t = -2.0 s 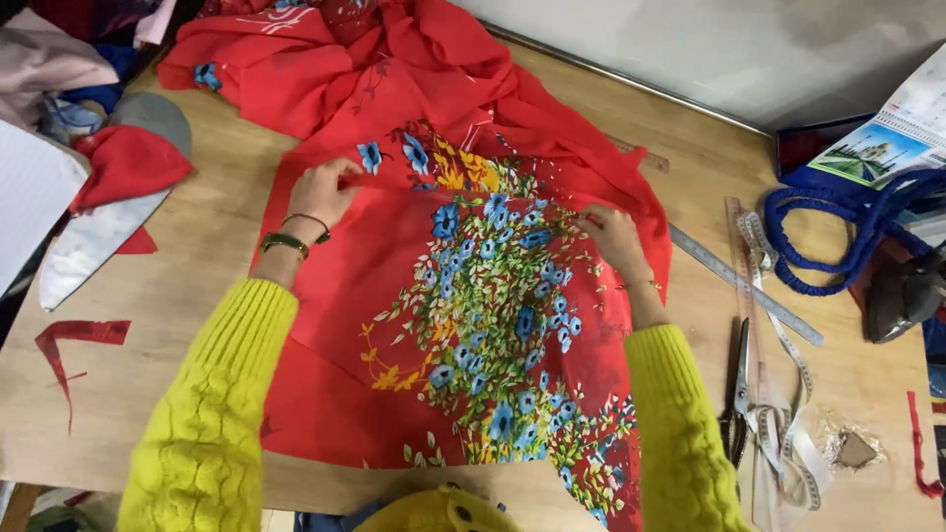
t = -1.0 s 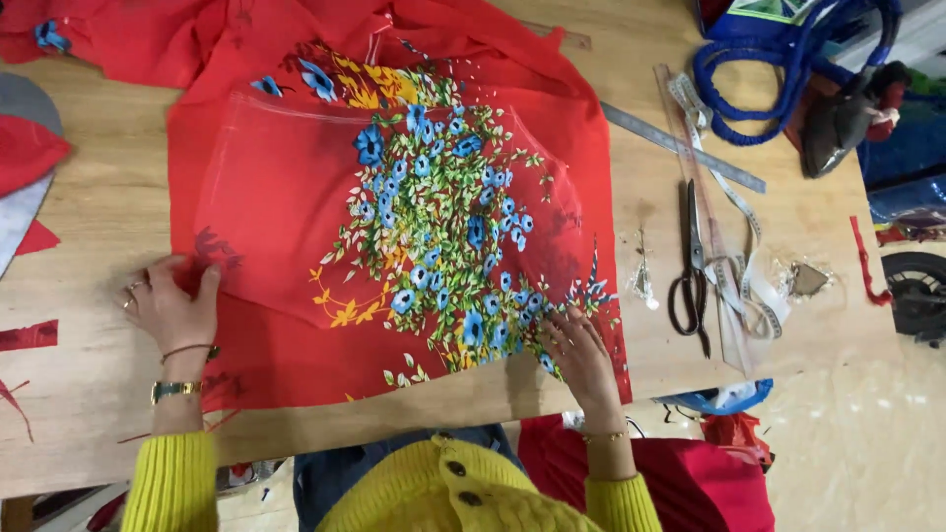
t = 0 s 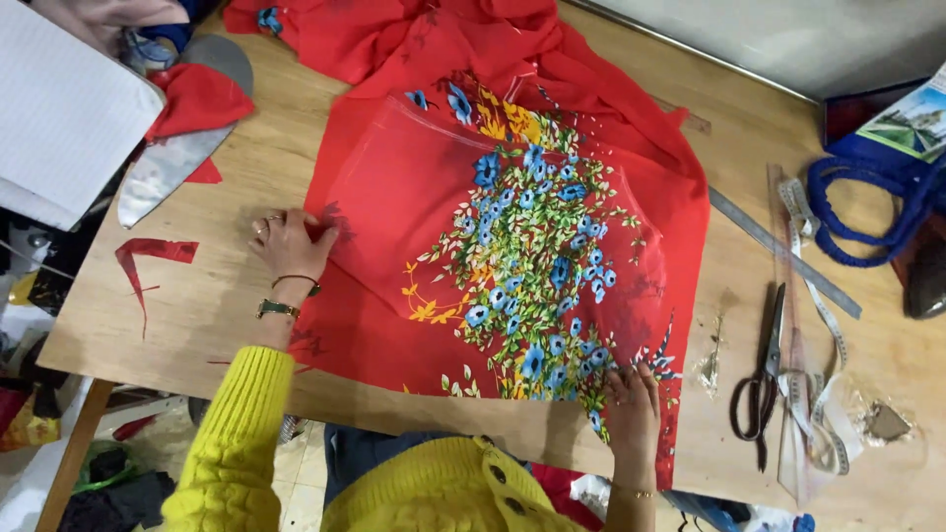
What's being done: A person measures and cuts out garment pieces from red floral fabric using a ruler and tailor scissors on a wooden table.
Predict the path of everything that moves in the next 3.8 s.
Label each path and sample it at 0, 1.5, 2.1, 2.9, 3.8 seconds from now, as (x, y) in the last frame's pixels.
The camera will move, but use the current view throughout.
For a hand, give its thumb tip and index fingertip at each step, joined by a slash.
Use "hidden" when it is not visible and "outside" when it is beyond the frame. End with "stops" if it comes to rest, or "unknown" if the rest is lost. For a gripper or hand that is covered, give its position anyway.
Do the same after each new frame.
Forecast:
chalk-marked red floral cut piece: (495, 244) (484, 244) (484, 262) (479, 255) (473, 256)
left hand: (333, 232)/(310, 227) (332, 263)/(317, 264) (319, 294)/(302, 307) (308, 290)/(285, 312) (302, 298)/(286, 301)
right hand: (636, 381)/(641, 365) (621, 366)/(621, 357) (633, 363)/(641, 350) (653, 370)/(654, 359) (653, 281)/(662, 279)

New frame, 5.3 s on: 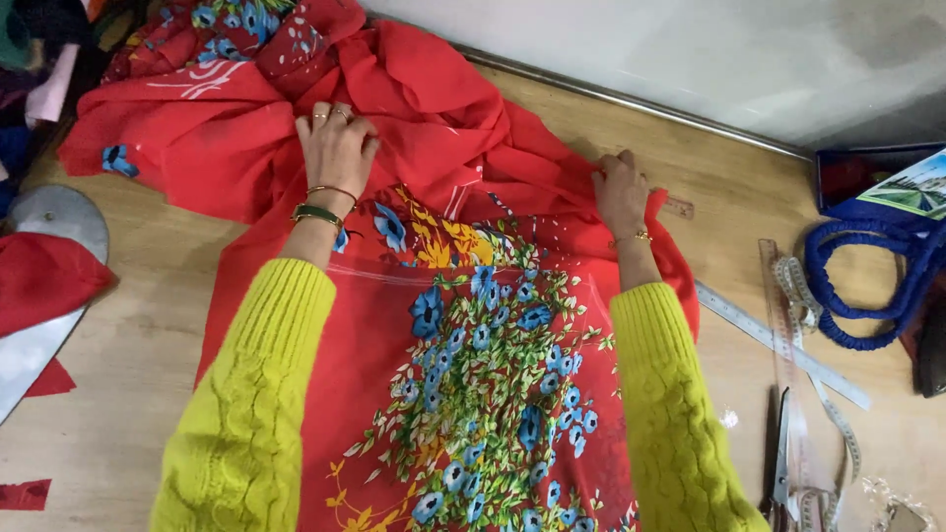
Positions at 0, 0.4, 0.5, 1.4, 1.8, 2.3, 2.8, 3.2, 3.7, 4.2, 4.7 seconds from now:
large red floral fabric: (451, 236) (455, 237) (458, 238) (459, 230) (453, 236) (460, 284) (478, 285) (472, 288) (459, 270) (447, 241) (451, 236)
crumpled red floral fabric remnant: (207, 111) (207, 111) (207, 111) (207, 111) (207, 111) (207, 111) (207, 111) (233, 113) (195, 124) (188, 110) (205, 112)
left hand: (375, 141)/(370, 134) (325, 95)/(324, 94) (299, 80)/(305, 83) (253, 53)/(254, 52) (339, 160)/(343, 161) (426, 377)/(427, 370) (416, 223)/(410, 195) (244, 72)/(241, 69) (444, 281)/(400, 219) (274, 138)/(267, 137) (378, 235)/(370, 221)
right hand: (594, 175)/(600, 168) (676, 158)/(670, 152) (699, 157)/(696, 153) (795, 168)/(797, 165) (663, 206)/(694, 182) (486, 302)/(450, 287) (538, 347)/(507, 324) (540, 335)/(503, 313) (501, 214)/(466, 184) (439, 126)/(416, 99) (428, 119)/(415, 98)

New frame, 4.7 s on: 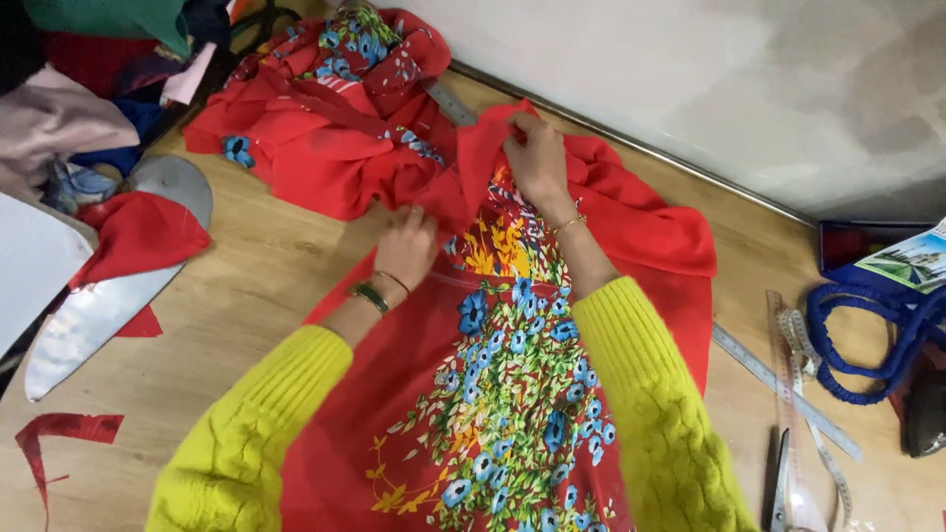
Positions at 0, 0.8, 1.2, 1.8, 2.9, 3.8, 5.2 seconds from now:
chalk-marked red floral cut piece: (467, 402) (467, 402) (467, 402) (467, 402) (467, 402) (492, 433) (476, 438)
crumpled red floral fabric remnant: (325, 112) (306, 99) (306, 104) (303, 113) stops
left hand: (435, 239)/(430, 226) (324, 150)/(326, 154) (387, 158)/(393, 155) (472, 264)/(450, 230) (316, 317)/(301, 307) (269, 469)/(234, 462) (267, 458)/(240, 462)
right hand: (506, 143)/(497, 125) (521, 156)/(513, 138) (522, 167)/(512, 148) (527, 146)/(515, 128) (571, 349)/(582, 320) outside outside

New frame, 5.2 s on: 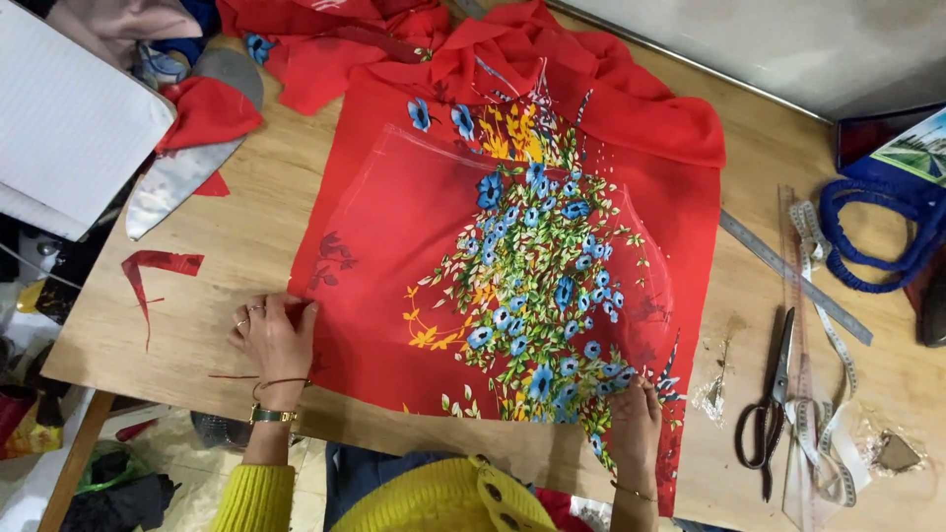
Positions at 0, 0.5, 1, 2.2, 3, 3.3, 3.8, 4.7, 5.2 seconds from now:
chalk-marked red floral cut piece: (491, 273) (490, 265) (536, 209) (513, 266) (509, 279) (508, 278) (518, 278) stops
left hand: (315, 306)/(294, 305) (312, 305)/(305, 305) (338, 132)/(333, 131) (354, 301)/(340, 286) (338, 304)/(327, 295) (349, 274)/(338, 260) (367, 211)/(359, 199) (370, 207)/(353, 182) (353, 279)/(332, 249)
right hand: (636, 384)/(634, 382) (634, 385)/(639, 380) (760, 256)/(772, 259) (618, 367)/(629, 351) (624, 386)/(629, 374) (650, 361)/(652, 353) (698, 312)/(703, 305) (698, 318)/(706, 313) (691, 390)/(690, 385)

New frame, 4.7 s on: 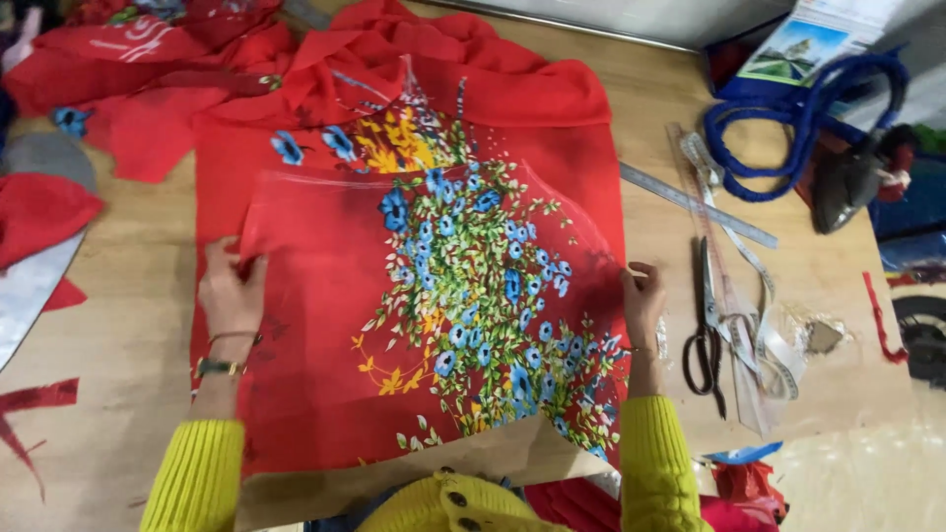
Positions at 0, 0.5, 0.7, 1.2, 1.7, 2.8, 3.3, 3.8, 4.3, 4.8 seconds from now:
chalk-marked red floral cut piece: (436, 293) (429, 289) (428, 286) (431, 291) (431, 284) (426, 288) (424, 285) (426, 281) (425, 281) (410, 280)
left hand: (262, 259)/(233, 239) (265, 342)/(231, 318) (280, 355)/(243, 331) (279, 368)/(243, 339) (269, 366)/(242, 336) (263, 299)/(233, 270) (274, 233)/(245, 203) (271, 191)/(247, 165) (258, 223)/(230, 199) (280, 377)/(237, 349)
right hand: (623, 272)/(629, 264) (631, 344)/(630, 338) (627, 371)/(624, 362) (595, 379)/(594, 368) (564, 371)/(573, 359) (602, 309)/(600, 297) (567, 211)/(570, 203) (543, 185)/(546, 171) (543, 206)/(546, 194) (537, 307)/(540, 291)

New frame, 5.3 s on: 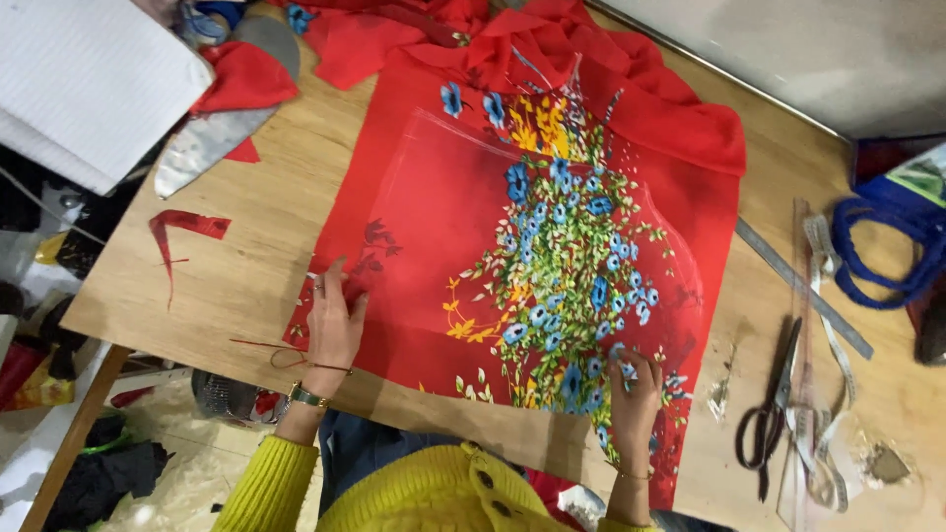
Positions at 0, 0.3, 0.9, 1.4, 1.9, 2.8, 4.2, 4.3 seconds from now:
left hand: (366, 295)/(343, 258) (372, 288)/(354, 245) (367, 263)/(355, 225) (370, 255)/(360, 218) (374, 237)/(364, 200) (384, 214)/(372, 173) (381, 233)/(376, 192) (379, 232)/(377, 192)
right hand: (613, 366)/(617, 351) (623, 385)/(626, 372) (653, 394)/(656, 387) (709, 357)/(705, 348) (698, 321)/(705, 320) (695, 329)/(699, 331) (673, 363)/(687, 356) (671, 364)/(685, 356)

